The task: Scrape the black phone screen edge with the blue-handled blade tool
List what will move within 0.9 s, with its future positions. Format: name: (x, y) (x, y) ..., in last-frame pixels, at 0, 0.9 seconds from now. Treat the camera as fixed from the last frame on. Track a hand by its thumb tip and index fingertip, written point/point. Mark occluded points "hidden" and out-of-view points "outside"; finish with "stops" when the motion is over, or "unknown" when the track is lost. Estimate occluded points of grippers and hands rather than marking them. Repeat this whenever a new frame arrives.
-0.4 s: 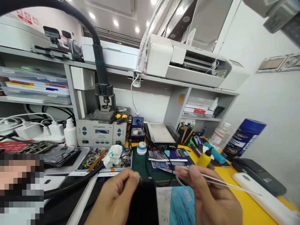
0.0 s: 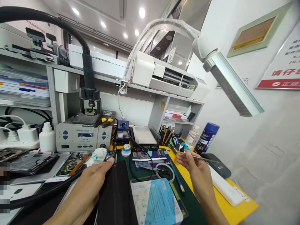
black phone: (115, 197) (124, 196)
metal tweezers: (201, 157) (155, 149)
left hand: (117, 159)/(119, 163) (124, 165)/(122, 174)
right hand: (186, 149)/(183, 152) (153, 151)/(155, 149)

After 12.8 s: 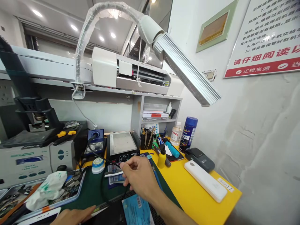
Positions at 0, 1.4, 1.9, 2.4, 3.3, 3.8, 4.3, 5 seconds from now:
blue-handled blade tool: (157, 179) (157, 179) (157, 179) (160, 186) (96, 193) stops
yellow squeeze bottle: (162, 159) (163, 160) (172, 162) (177, 164) (163, 177) (144, 198) (136, 197) (136, 194)
metal tweezers: (117, 164) (137, 163) stops
right hand: (122, 163)/(123, 171) (161, 154)/(164, 152) (169, 157)/(171, 156) (173, 161)/(175, 159) (159, 175)/(159, 165) (144, 211)/(141, 197) (141, 206)/(141, 200) (143, 201)/(144, 196)

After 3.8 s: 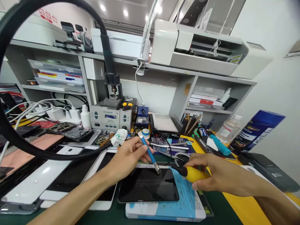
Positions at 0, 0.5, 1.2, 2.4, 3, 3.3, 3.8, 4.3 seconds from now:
blue-handled blade tool: (149, 152) (149, 152) (149, 152) (150, 153) (143, 142) (140, 141) (144, 145) (165, 148)
yellow squeeze bottle: (193, 174) (186, 170) (187, 168) (189, 168) (209, 163) (222, 145) (201, 143) (200, 141)
left hand: (151, 144)/(150, 147) (152, 144)/(150, 148) (152, 145)/(150, 150) (151, 145)/(149, 150) (142, 138)/(144, 141) (138, 140)/(140, 139) (143, 138)/(142, 142) (172, 145)/(166, 151)
right hand: (191, 184)/(185, 172) (188, 179)/(187, 174) (190, 176)/(190, 172) (190, 177)/(190, 172) (203, 167)/(198, 154) (217, 142)/(217, 147) (198, 139)/(202, 141) (168, 165)/(177, 167)

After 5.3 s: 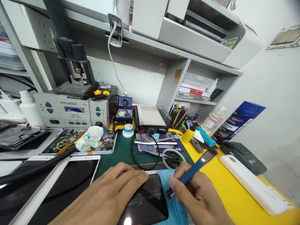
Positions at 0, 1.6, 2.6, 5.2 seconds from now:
blue-handled blade tool: (193, 171) (190, 171) (216, 210) (200, 177)
left hand: (142, 212)/(152, 173) (129, 214)/(153, 181) (125, 213)/(150, 180) (137, 219)/(151, 184)
right hand: (171, 178)/(174, 191) (171, 175)/(173, 190) (167, 188)/(182, 207) (177, 179)/(179, 192)

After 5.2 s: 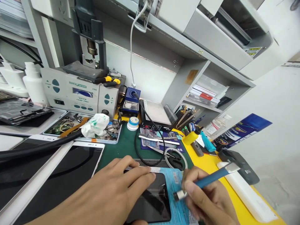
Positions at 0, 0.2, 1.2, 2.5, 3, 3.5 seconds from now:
blue-handled blade tool: (207, 181) (201, 172) (195, 167) (203, 178) (206, 181) (210, 181)
left hand: (139, 212)/(157, 180) (136, 213)/(157, 181) (132, 202)/(158, 198) (130, 203)/(158, 197) unknown
right hand: (184, 179)/(182, 191) (183, 168)/(181, 186) (175, 172)/(173, 182) (173, 176)/(177, 190) (173, 179)/(174, 189) (175, 176)/(177, 191)

